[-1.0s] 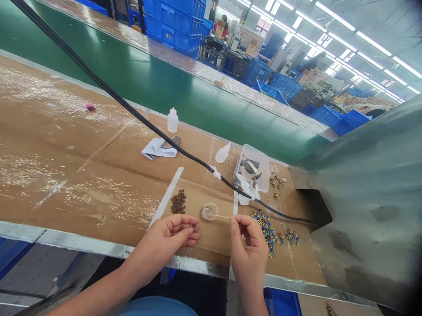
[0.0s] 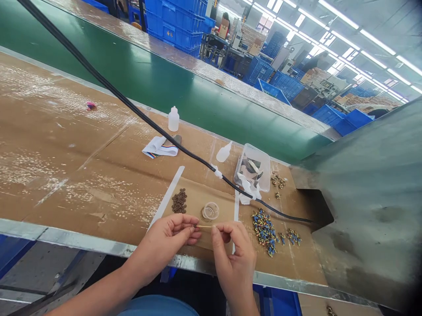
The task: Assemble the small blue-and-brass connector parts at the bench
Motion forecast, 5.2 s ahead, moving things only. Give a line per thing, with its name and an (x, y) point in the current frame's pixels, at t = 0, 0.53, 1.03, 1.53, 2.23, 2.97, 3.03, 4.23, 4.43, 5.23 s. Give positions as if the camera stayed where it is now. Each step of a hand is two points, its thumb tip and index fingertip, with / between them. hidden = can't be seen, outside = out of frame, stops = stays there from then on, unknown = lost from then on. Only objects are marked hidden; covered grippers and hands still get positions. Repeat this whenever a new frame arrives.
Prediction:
thin wooden toothpick: (204, 226) (204, 228) (217, 213) (219, 219) (204, 226) (215, 213) (219, 216) (214, 214) stops
blue-and-brass connector: hidden hidden hidden hidden hidden hidden hidden hidden (239, 237) (206, 238)
small brown washer: (194, 227) (194, 229) (195, 227) (195, 228) (194, 227) (194, 226) (194, 225) (199, 233) (201, 236) (201, 237)
left hand: (197, 228)/(200, 222) (199, 228)/(200, 224) (198, 228)/(199, 223) (200, 226)/(199, 223) (199, 228)/(200, 223) (200, 227)/(197, 221) (199, 226)/(196, 221) (206, 234)/(203, 229) (207, 236)/(206, 232) (203, 237)/(206, 234)
right hand: (217, 231)/(213, 235) (217, 234)/(213, 235) (227, 219)/(224, 218) (230, 225)/(227, 225) (216, 231)/(212, 231) (227, 224)/(224, 218) (234, 226)/(231, 220) (255, 232)/(250, 223) (240, 235)/(239, 234) (208, 241)/(209, 242)

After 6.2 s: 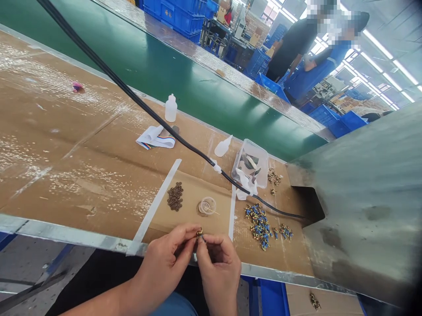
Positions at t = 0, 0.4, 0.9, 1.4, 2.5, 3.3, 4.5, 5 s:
blue-and-brass connector: (199, 233) (198, 234) (198, 234) (199, 234) (201, 234) (201, 233) (276, 230) (289, 232)
left hand: (195, 241)/(201, 229) (194, 239)/(200, 226) (192, 242)/(201, 227) (193, 241)/(200, 227) (196, 237)/(197, 222) (197, 235)/(197, 221) (197, 230)/(193, 217) (195, 234)/(191, 219)
right hand: (200, 241)/(200, 241) (200, 245)/(199, 243) (201, 244)/(199, 244) (201, 245)/(200, 244) (204, 246)/(203, 245) (204, 245)/(202, 244) (277, 236)/(277, 233) (290, 237)/(293, 232)

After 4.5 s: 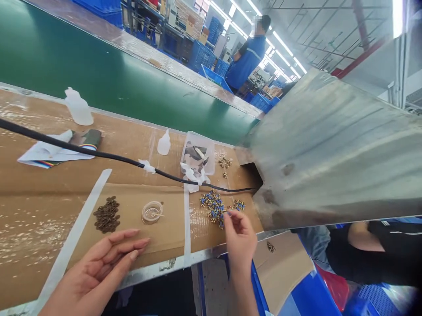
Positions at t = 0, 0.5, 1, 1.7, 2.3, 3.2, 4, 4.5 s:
blue-and-brass connector: (226, 211) (239, 207) hidden hidden hidden hidden hidden hidden
left hand: (137, 247)/(135, 233) (137, 252)/(136, 236) (134, 252)/(134, 237) (134, 261)/(142, 252) (93, 237)/(104, 239) (128, 239)/(132, 238) (132, 241)/(132, 239) (134, 244)/(140, 233)
right hand: (227, 216)/(228, 213) (240, 211)/(243, 206) (229, 213)/(227, 206) (205, 220)/(206, 214) (180, 227)/(178, 222) (165, 221)/(161, 218) stops

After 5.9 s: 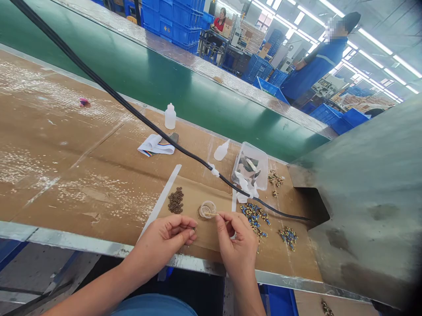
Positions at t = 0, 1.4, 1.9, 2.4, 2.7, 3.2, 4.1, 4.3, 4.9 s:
thin wooden toothpick: (212, 213) (202, 230) (208, 226) (208, 213) stops
blue-and-brass connector: hidden hidden hidden hidden hidden (256, 243) (231, 241) (229, 240) (200, 235)
right hand: (220, 219)/(216, 218) (215, 235)/(209, 236) (223, 233)/(218, 232) (234, 226)/(229, 218) (269, 244)/(265, 243) (259, 248)/(258, 239) (238, 248)/(232, 239) (238, 250)/(229, 243) (203, 241)/(202, 239)

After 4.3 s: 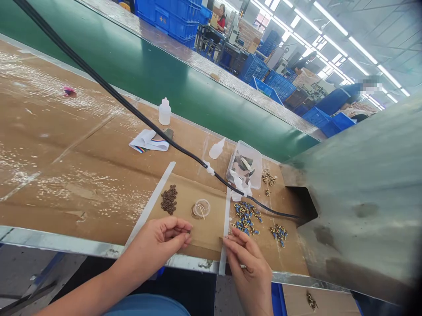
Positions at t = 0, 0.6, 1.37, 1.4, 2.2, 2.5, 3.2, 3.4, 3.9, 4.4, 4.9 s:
blue-and-brass connector: (223, 239) (194, 234) stops
left hand: (192, 235)/(193, 231) (190, 234)/(194, 232) (188, 235)/(192, 228) (188, 235)/(192, 228) (185, 238)/(190, 231) (185, 238)/(190, 229) (187, 235)/(190, 230) (187, 234)/(190, 230) (185, 238)/(189, 231) (184, 238)/(186, 230) (183, 242)/(186, 230)
right hand: (231, 248)/(223, 241) (196, 239)/(195, 237) (193, 240)/(192, 242) stops

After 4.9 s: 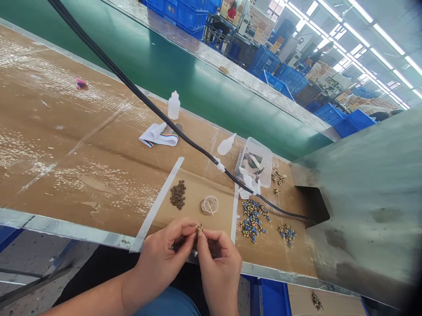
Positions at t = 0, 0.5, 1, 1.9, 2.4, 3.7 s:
right hand: (201, 235)/(198, 237) (201, 236)/(198, 235) (203, 238)/(198, 236) (202, 238)/(197, 238) (200, 239)/(198, 238) (203, 244)/(198, 242)

